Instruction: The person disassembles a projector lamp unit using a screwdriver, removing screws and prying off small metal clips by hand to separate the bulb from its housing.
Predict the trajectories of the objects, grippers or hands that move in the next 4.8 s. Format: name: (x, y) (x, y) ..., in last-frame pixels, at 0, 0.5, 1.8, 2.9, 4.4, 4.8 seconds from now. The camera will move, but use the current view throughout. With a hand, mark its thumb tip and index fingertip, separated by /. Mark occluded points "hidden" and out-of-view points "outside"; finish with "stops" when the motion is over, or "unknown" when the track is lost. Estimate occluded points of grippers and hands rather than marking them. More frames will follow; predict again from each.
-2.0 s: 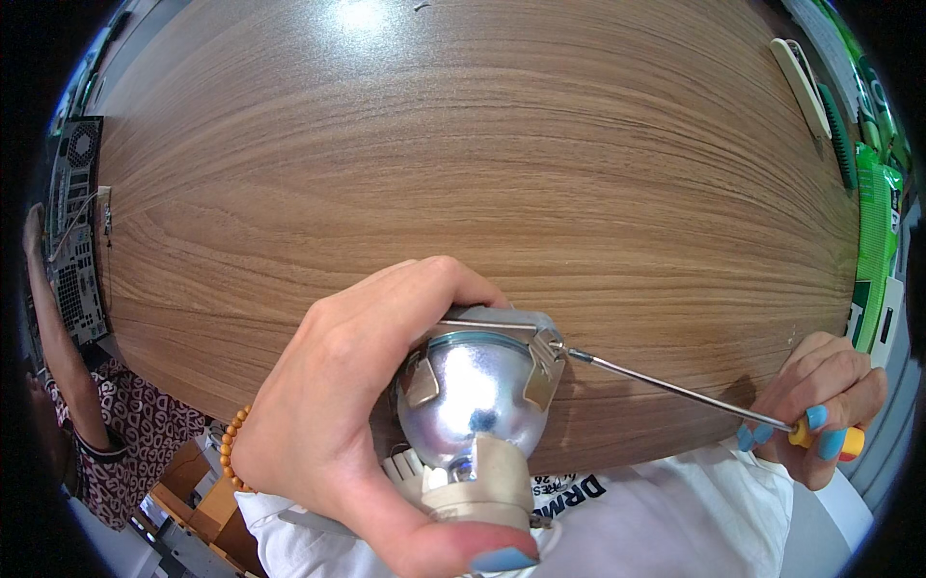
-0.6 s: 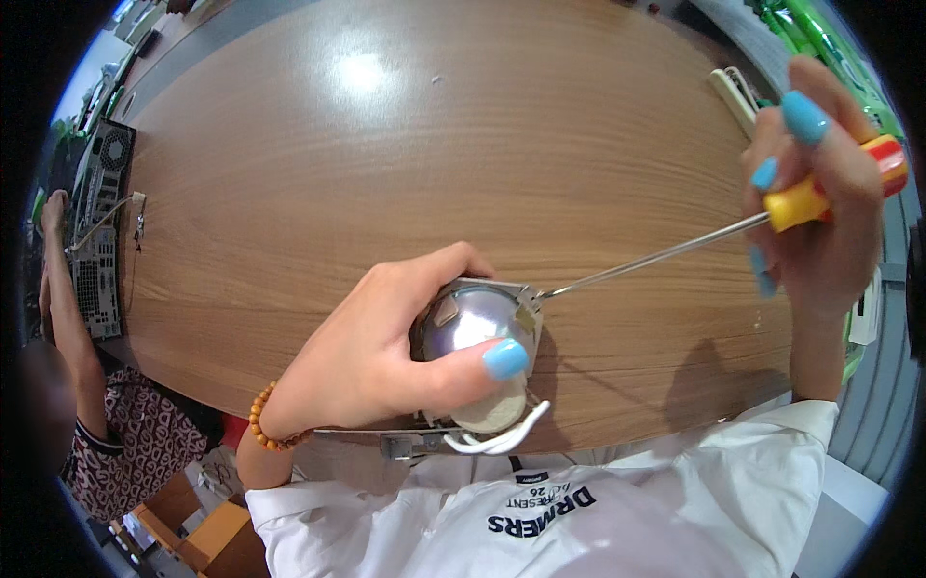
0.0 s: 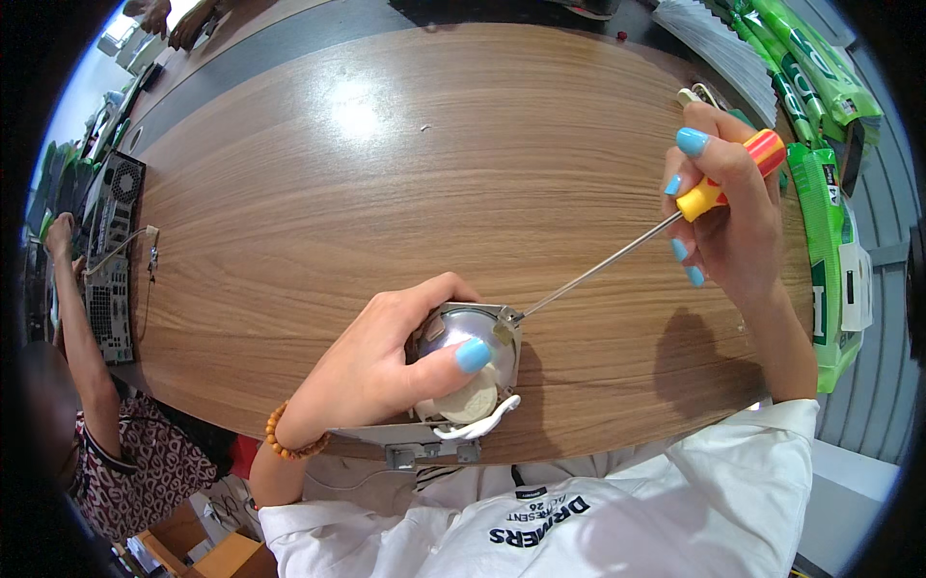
projector lamp unit with wired metal plate: (463, 358) (455, 359) (468, 355) (489, 338) (480, 341) (479, 342)
yellow and red screwdriver: (663, 225) (646, 231) (656, 230) (635, 229) (645, 242) (647, 243)
small metal screw: (518, 318) (513, 316) (521, 306) (529, 295) stops
left hand: (478, 351)/(474, 321) (469, 348)/(469, 321) (482, 340)/(476, 318) (510, 322)/(490, 309) (496, 324)/(481, 309) (494, 326)/(480, 310)
right hand: (689, 138)/(693, 184) (681, 145)/(683, 188) (703, 136)/(694, 183) (669, 158)/(658, 191) (687, 176)/(681, 212) (690, 181)/(684, 215)

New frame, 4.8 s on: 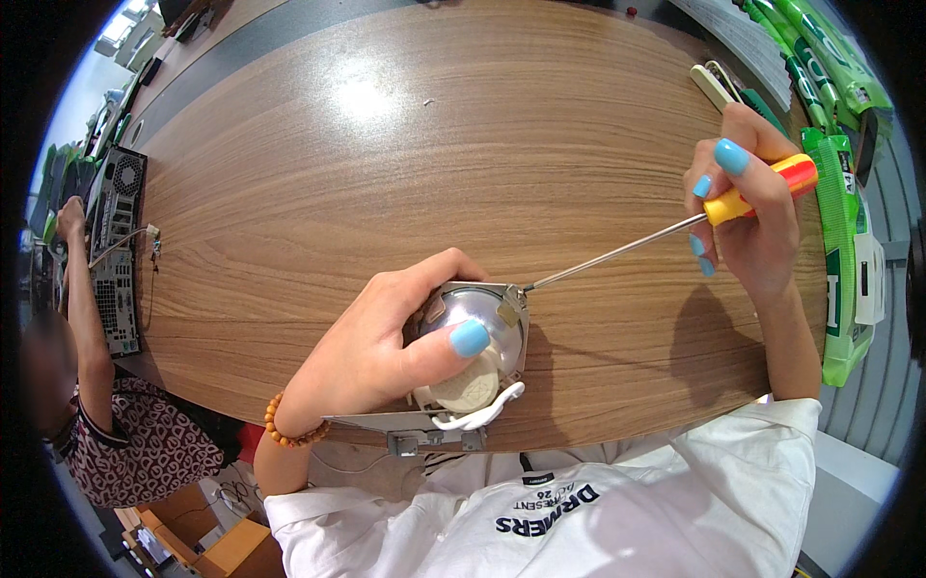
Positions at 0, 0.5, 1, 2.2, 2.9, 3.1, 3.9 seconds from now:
projector lamp unit with wired metal plate: (469, 341) (466, 345) (464, 345) (468, 350) (471, 351) (469, 351) (453, 353)
yellow and red screwdriver: (677, 227) (683, 231) (684, 221) (700, 272) (700, 273) (706, 269) (667, 399)
small metal screw: (527, 288) (522, 288) (521, 278) (528, 300) (527, 303) (530, 307) (520, 307)
left hand: (477, 328)/(476, 301) (469, 346)/(492, 269) (472, 355)/(497, 289) (474, 359)/(499, 287) (477, 357)/(507, 290) (474, 360)/(504, 293) (450, 359)/(486, 299)
right hand: (731, 149)/(722, 195) (741, 153)/(725, 197) (739, 145)/(741, 190) (770, 202)/(757, 237) (765, 207)/(754, 237) (773, 184)/(766, 226) (696, 504)/(710, 417)

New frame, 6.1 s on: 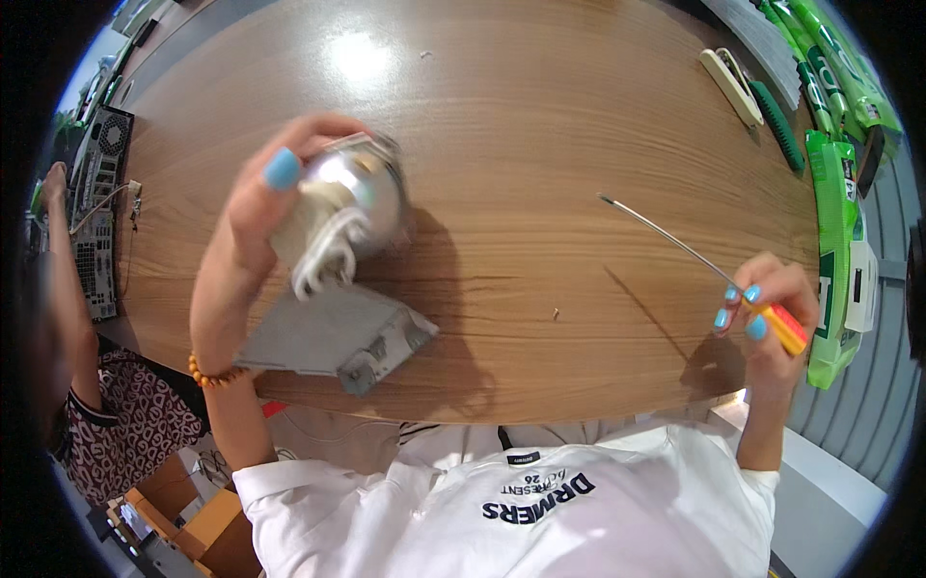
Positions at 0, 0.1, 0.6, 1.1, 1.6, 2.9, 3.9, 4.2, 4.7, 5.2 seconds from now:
projector lamp unit with wired metal plate: (347, 199) (307, 161) (358, 191) (365, 190) (365, 190) (365, 190) (365, 190) (365, 190) (552, 168) (788, 282)
yellow and red screwdriver: (715, 270) (703, 322) (678, 355) (651, 381) (645, 371) (638, 370) (704, 373) (741, 345) (791, 347) (845, 377)
small metal screw: (556, 312) (556, 312) (556, 312) (556, 312) (553, 317) (544, 315) (624, 326) (686, 279) (762, 280) (853, 309)
left hand: (277, 151)/(362, 137) (247, 135)/(312, 107) (384, 251)/(372, 119) (484, 339)/(525, 322) (495, 334)/(535, 321) (475, 360)/(521, 318) (472, 502)/(472, 480) (384, 297)/(258, 173) (577, 248)/(570, 126) (829, 246)/(780, 272)
right hand: (744, 324)/(746, 296) (738, 362)/(741, 341) (695, 396)/(710, 374) (674, 406)/(687, 397) (667, 402)/(682, 393) (662, 401)/(676, 389) (743, 408)/(742, 376) (776, 399)/(770, 372) (812, 397)/(807, 377) (838, 426)/(837, 408)

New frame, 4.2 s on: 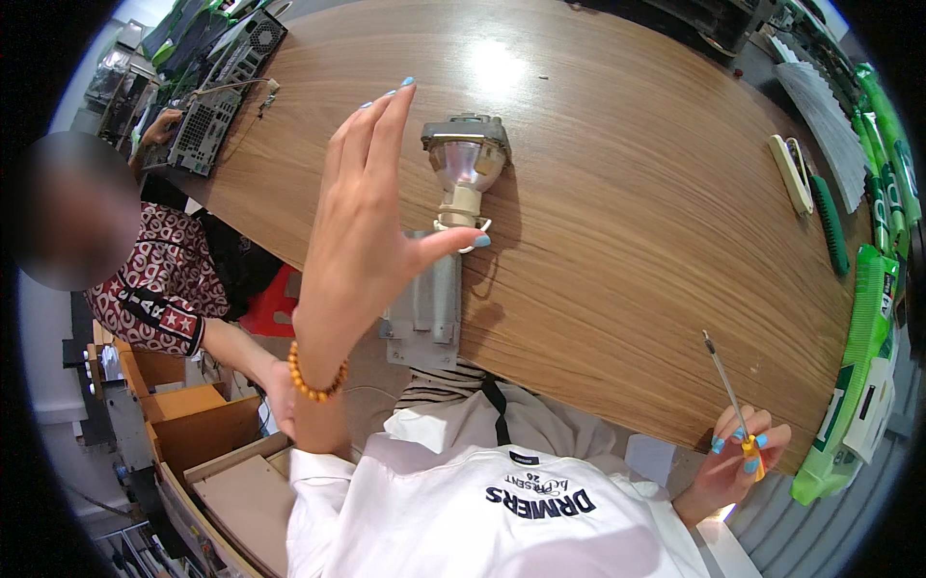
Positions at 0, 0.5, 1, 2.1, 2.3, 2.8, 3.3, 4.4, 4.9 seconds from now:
projector lamp unit with wired metal plate: (466, 160) (614, 183) (795, 365) (720, 315) (728, 295) (752, 275) (777, 307) (622, 358) (635, 358)
yellow and red screwdriver: (735, 406) (782, 435) (825, 498) (856, 385) (854, 392) (863, 349) (869, 388) (858, 310) (830, 362)
small metal screw: (705, 332) (777, 365) (857, 434) (797, 329) (783, 342) (799, 311) (806, 342) (668, 256) (650, 273)
left hand: (459, 228)/(417, 99) (612, 243)/(639, 162) (843, 338)/(795, 363) (753, 330)/(723, 302) (764, 304)/(716, 270) (789, 277)/(724, 237) (780, 341)/(785, 262) (615, 459)/(646, 403) (628, 424)/(678, 378)
right hand: (751, 467)/(755, 446) (787, 490)/(789, 474) (801, 544)/(807, 528) (882, 397)/(867, 391) (887, 395)/(872, 399) (881, 363)/(898, 355) (898, 401)/(895, 384) unknown

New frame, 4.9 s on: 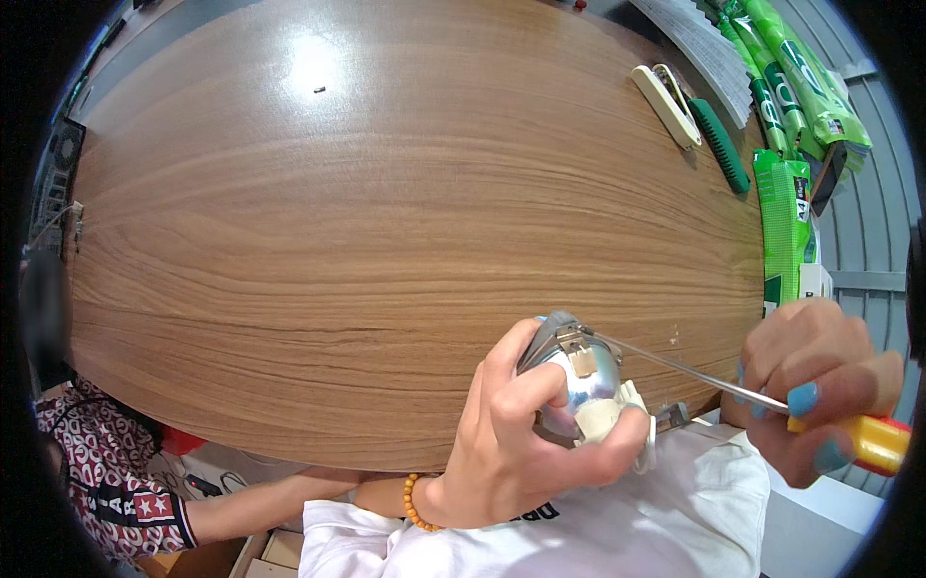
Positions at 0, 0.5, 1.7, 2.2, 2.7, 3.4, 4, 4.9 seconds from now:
projector lamp unit with wired metal plate: (582, 379) (586, 383) (602, 386) (604, 387) (596, 390) (608, 388) stops
yellow and red screwdriver: (760, 399) (736, 430) (732, 465) (735, 457) (721, 459) (734, 466) (734, 469) (733, 459)
small metal screw: (584, 329) (586, 338) (615, 353) (622, 352) (610, 354) (631, 355) stops
left hand: (591, 418)/(631, 397) (607, 418)/(621, 411) (634, 416)/(642, 409) (639, 420)/(599, 432) (636, 419)/(596, 429) (650, 416)/(617, 413) (649, 422)/(631, 406) (644, 422)/(640, 404)
right hand: (799, 478)/(816, 395) (751, 545)/(798, 457) (710, 535)/(768, 498) (746, 559)/(749, 535) (735, 559)/(765, 543) (765, 559)/(779, 547) unknown

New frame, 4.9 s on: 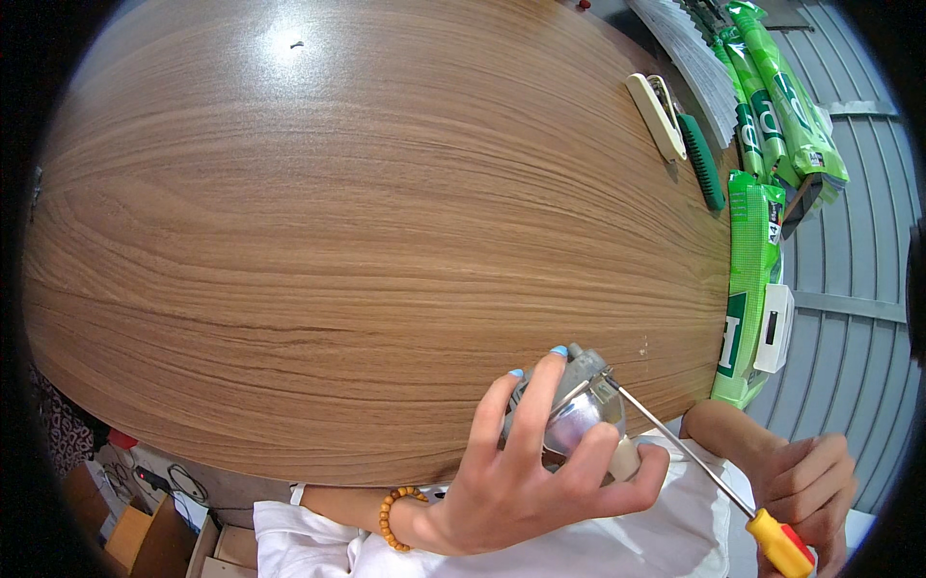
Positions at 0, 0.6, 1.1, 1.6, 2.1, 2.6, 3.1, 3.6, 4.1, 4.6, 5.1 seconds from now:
projector lamp unit with wired metal plate: (579, 413) (580, 414) (579, 416) (576, 414) (577, 413) (579, 414) (578, 413) (575, 414) (581, 412) (565, 389) (531, 453)
yellow and red screwdriver: (715, 478) (717, 479) (720, 481) (716, 486) (713, 490) (724, 481) (714, 481) (720, 487) (720, 487) (710, 434) (654, 488)
small metal screw: (608, 379) (609, 377) (608, 379) (607, 375) (606, 375) (610, 372) (612, 373) (609, 373) (611, 373) (574, 339) (531, 393)
left hand: (617, 441)/(625, 428) (608, 437)/(619, 433) (608, 442)/(627, 439) (613, 434)/(647, 442) (600, 440)/(650, 456) (616, 445)/(626, 432) (609, 443)/(631, 452) (616, 443)/(635, 443) (622, 450)/(594, 437) (569, 422)/(548, 315) (536, 448)/(502, 380)
right hand: (753, 567)/outside outside/(781, 573) outside/(786, 552) outside/(781, 571) outside/(792, 577) outside (736, 570)/outside (738, 564)/(766, 575) outside/(805, 567) (754, 544)/(803, 525) (708, 547)/(760, 544)

